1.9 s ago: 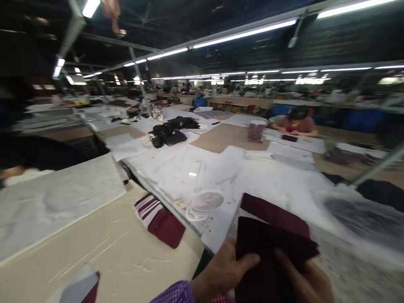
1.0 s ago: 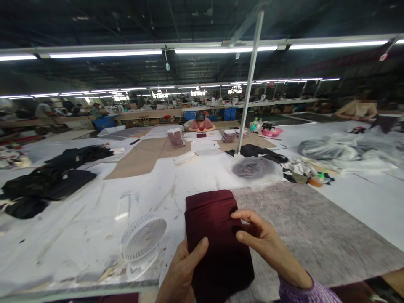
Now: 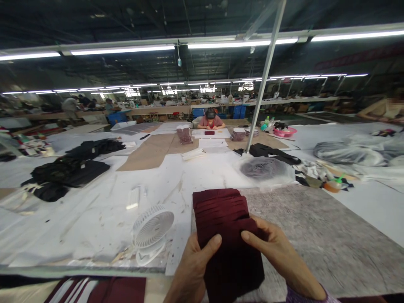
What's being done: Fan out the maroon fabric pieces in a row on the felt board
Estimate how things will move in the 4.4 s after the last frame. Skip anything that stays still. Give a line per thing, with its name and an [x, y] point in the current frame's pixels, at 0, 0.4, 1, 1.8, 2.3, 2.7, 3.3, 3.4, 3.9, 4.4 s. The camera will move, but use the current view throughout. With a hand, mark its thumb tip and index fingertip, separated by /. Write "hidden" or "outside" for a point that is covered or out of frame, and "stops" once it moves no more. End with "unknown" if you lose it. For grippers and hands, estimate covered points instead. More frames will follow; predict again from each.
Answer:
stack of maroon fabric pieces: [230, 248] [229, 249] [232, 246] [227, 244] [227, 243] [226, 244] [225, 244] [227, 246] [221, 241] [224, 241]
left hand: [225, 234]/[227, 218] [222, 234]/[224, 219] [226, 235]/[227, 220] [223, 232]/[223, 216] [221, 231]/[220, 215] [221, 230]/[221, 217] [222, 233]/[225, 222] [224, 235]/[228, 226] [214, 224]/[213, 210] [221, 229]/[217, 211]
right hand: [240, 232]/[237, 230] [244, 227]/[243, 222] [248, 221]/[245, 207] [237, 229]/[230, 219] [240, 225]/[237, 209] [238, 223]/[234, 222] [234, 231]/[233, 214] [231, 233]/[230, 217] [235, 233]/[225, 224] [235, 232]/[229, 224]

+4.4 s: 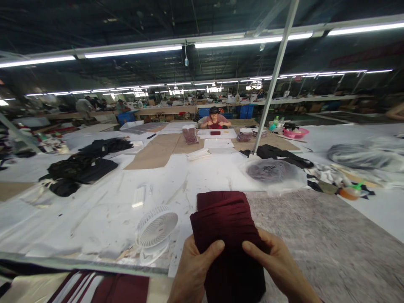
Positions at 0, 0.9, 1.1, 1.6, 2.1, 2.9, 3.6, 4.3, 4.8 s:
stack of maroon fabric pieces: [229, 252] [230, 251] [229, 249] [227, 249] [226, 249] [258, 235] [245, 198] [243, 201] [242, 200]
left hand: [226, 239]/[222, 218] [220, 232]/[222, 217] [195, 218]/[208, 211] [189, 214]/[205, 206] [213, 240]/[209, 212] [200, 228]/[200, 223] [188, 239]/[187, 226] stops
right hand: [242, 242]/[235, 233] [240, 237]/[231, 229] [241, 234]/[233, 227] [237, 236]/[231, 231] [235, 234]/[228, 228] [259, 218]/[257, 222] [239, 191]/[241, 192] [237, 193]/[238, 193] [236, 191]/[235, 188]

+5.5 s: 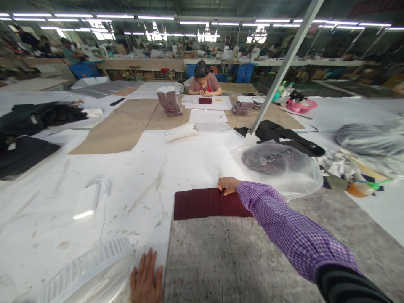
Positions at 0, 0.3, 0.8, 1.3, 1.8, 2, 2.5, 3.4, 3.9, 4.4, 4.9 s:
right hand: [221, 193]/[221, 190] [223, 195]/[222, 192] [226, 191]/[227, 189] [225, 191]/[225, 189] [225, 191]/[225, 189] [224, 192]/[222, 188] [223, 192]/[220, 188] [224, 193]/[225, 190] [233, 191]/[234, 188] [240, 190]/[242, 189] [239, 189]/[241, 188]

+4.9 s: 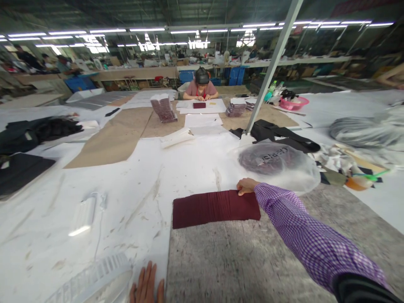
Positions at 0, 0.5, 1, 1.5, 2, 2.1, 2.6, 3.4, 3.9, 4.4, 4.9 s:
right hand: [238, 192]/[240, 190] [233, 208]/[227, 211] [237, 215]/[230, 218] [244, 215]/[239, 218] [236, 216]/[230, 218] [236, 211]/[227, 212] [233, 203]/[227, 206] [223, 196]/[222, 192] [231, 196]/[234, 192] [241, 194]/[243, 192] [240, 193]/[241, 191]

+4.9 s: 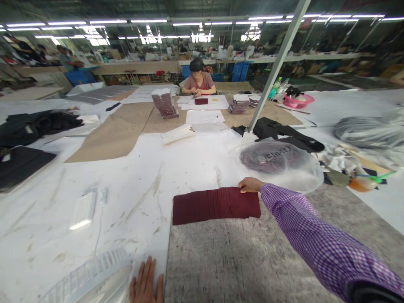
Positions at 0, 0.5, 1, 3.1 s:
right hand: [241, 191]/[242, 190] [242, 192]/[243, 191] [241, 193]/[242, 191] [235, 195]/[230, 191]

